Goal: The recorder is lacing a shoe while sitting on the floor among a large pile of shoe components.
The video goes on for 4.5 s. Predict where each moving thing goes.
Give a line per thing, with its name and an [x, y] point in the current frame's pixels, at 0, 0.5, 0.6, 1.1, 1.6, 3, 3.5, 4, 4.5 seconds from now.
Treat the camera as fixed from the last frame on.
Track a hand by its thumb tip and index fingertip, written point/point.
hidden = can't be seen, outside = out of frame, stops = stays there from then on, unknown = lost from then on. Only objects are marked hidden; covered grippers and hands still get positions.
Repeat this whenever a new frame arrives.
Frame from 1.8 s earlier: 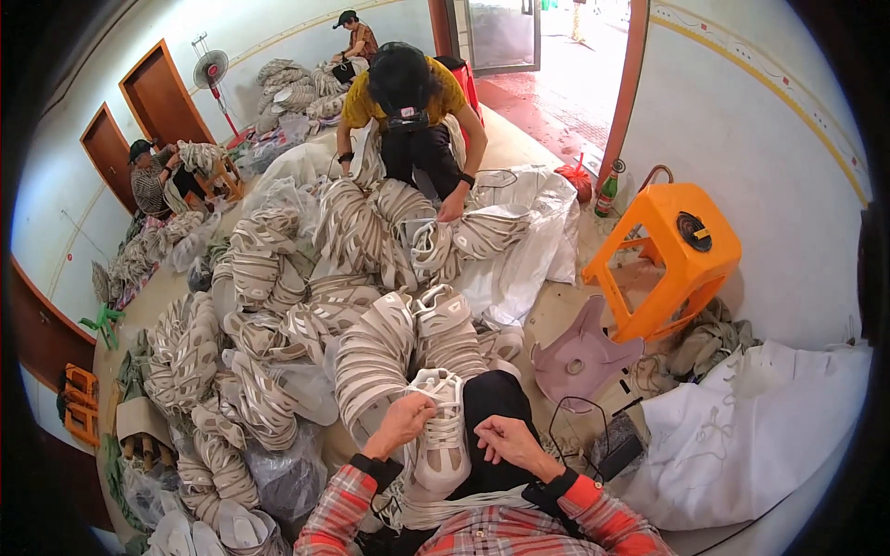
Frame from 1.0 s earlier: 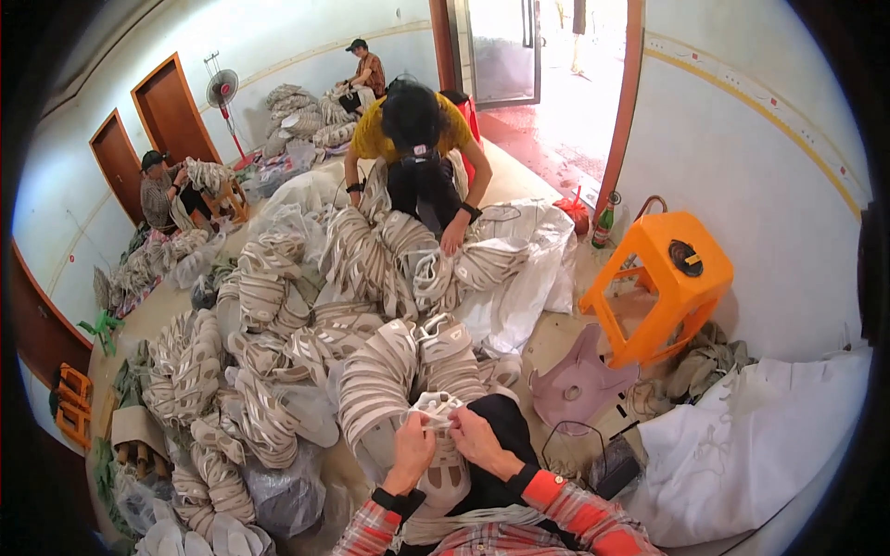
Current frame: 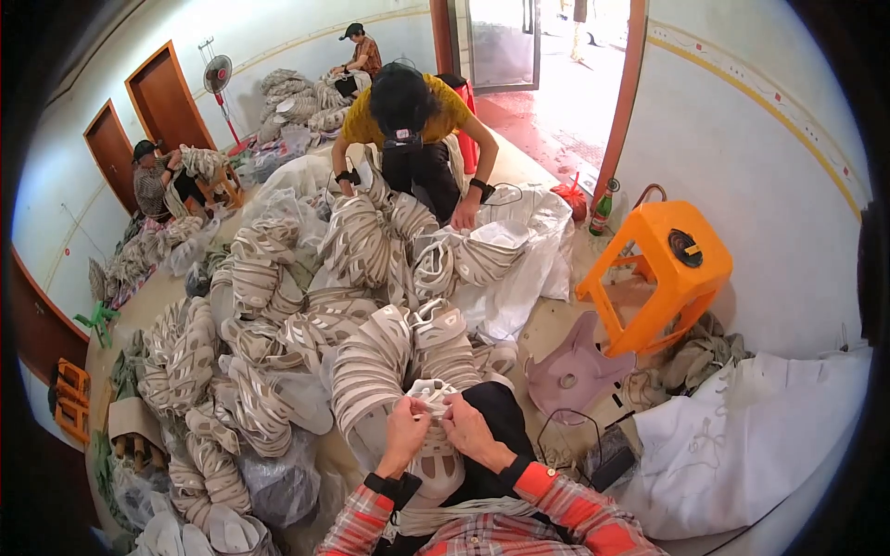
white shoelace: [434, 409] [436, 407] [435, 407] [453, 412] [427, 419] [446, 413] stops
left hand: [430, 413]/[425, 407] [432, 414]/[428, 406] [431, 413]/[427, 406] [421, 421]/[415, 421] [399, 430]/[405, 440] [443, 415]/[441, 408] [444, 418]/[441, 413] stops
right hand: [449, 417]/[451, 400] [444, 419]/[445, 403] [444, 419]/[446, 401] [518, 394]/[526, 385] [457, 416]/[467, 422] [463, 422]/[463, 415] [466, 425]/[465, 417] [463, 425]/[460, 409] [461, 427]/[458, 410]

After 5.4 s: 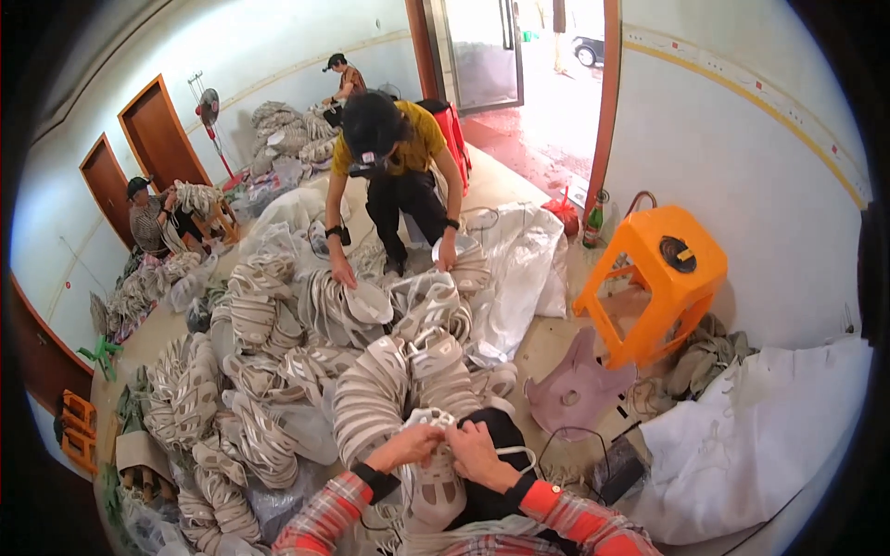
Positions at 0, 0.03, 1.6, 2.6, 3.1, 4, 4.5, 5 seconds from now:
beige and white sneaker upper: [435, 470] [436, 468] [435, 423] [441, 431] [434, 470] stops
left hand: [433, 443]/[442, 439] [432, 445]/[440, 440] [433, 449]/[428, 451] [433, 432]/[434, 425] [440, 441]/[446, 441] [439, 438]/[439, 437] [431, 435]/[430, 428] [409, 442]/[411, 455]
right hand: [454, 453]/[446, 435] [452, 451]/[442, 434] [354, 330]/[355, 323] [374, 324]/[367, 324] [463, 452]/[463, 447] [459, 457]/[460, 445] [458, 449]/[457, 445] [474, 441]/[478, 436]

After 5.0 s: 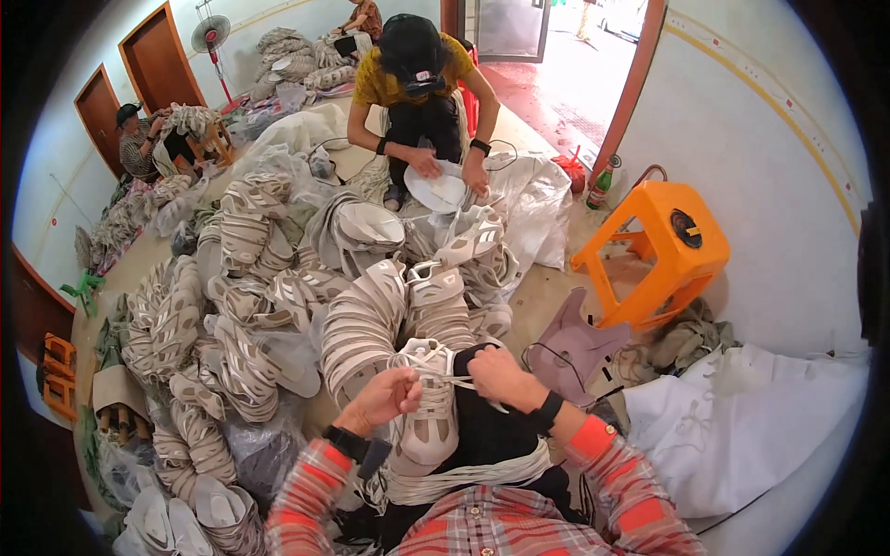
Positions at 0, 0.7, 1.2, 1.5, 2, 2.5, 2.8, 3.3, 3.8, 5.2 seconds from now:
beige and white sneaker upper: [427, 406] [424, 407] [428, 408] [429, 409] [430, 409] [424, 413] [424, 398] [412, 354] hidden hidden
white shoelace: [437, 378] [411, 372] [435, 374] [433, 370] [405, 375] [400, 390] [415, 376] hidden hidden hidden
left hand: [409, 373]/[410, 387] [226, 333]/[231, 337] [420, 377]/[421, 371] [427, 368]/[424, 366] [389, 391]/[386, 387] [384, 398]/[390, 397] [425, 392]/[428, 400] [418, 394]/[417, 417] [424, 399]/[422, 415] [422, 391]/[422, 409]
right hand: [473, 378]/[478, 373] [454, 377]/[451, 370] [456, 371]/[455, 368] [439, 369]/[436, 365] [415, 374]/[418, 383] [394, 423]/[401, 420] [396, 434]/[397, 431] [412, 218]/[411, 214] [411, 185]/[418, 182] [427, 218]/[430, 226]

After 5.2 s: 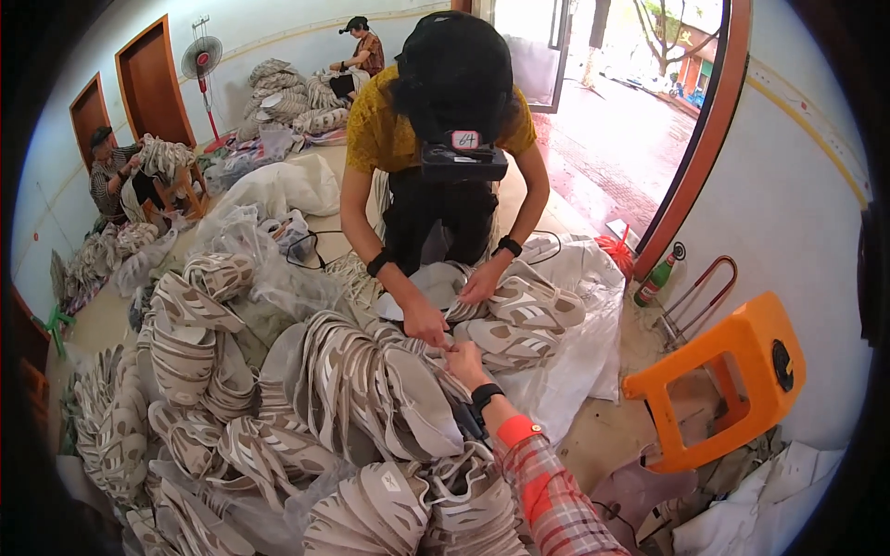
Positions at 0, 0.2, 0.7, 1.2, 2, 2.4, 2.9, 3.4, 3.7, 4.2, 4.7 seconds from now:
right hand: [443, 348]/[446, 357] [462, 351]/[463, 353] [450, 348]/[453, 320] [475, 335]/[471, 334] [518, 454]/[509, 448] outside outside outside outside outside outside

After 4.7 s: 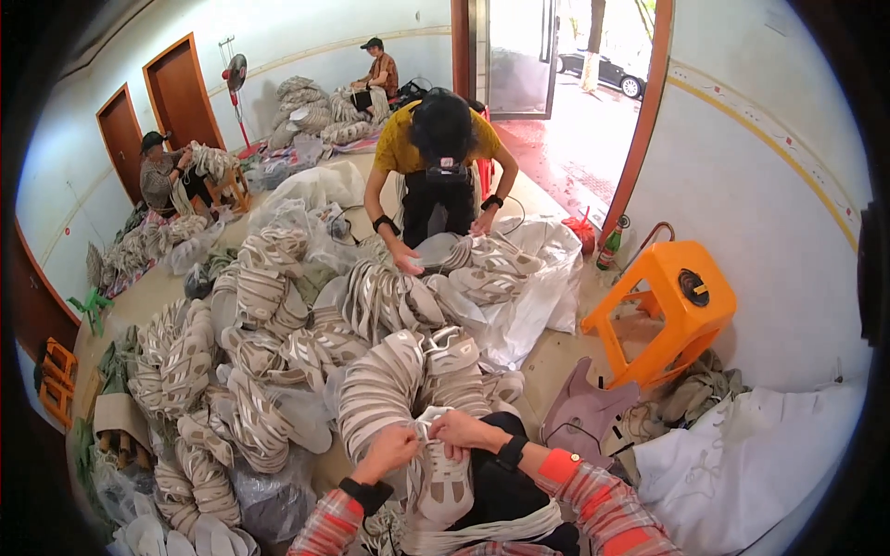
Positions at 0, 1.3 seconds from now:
left hand: [420, 444]/[417, 443] [385, 442]/[383, 427]
right hand: [437, 434]/[437, 444] [504, 392]/[504, 393]

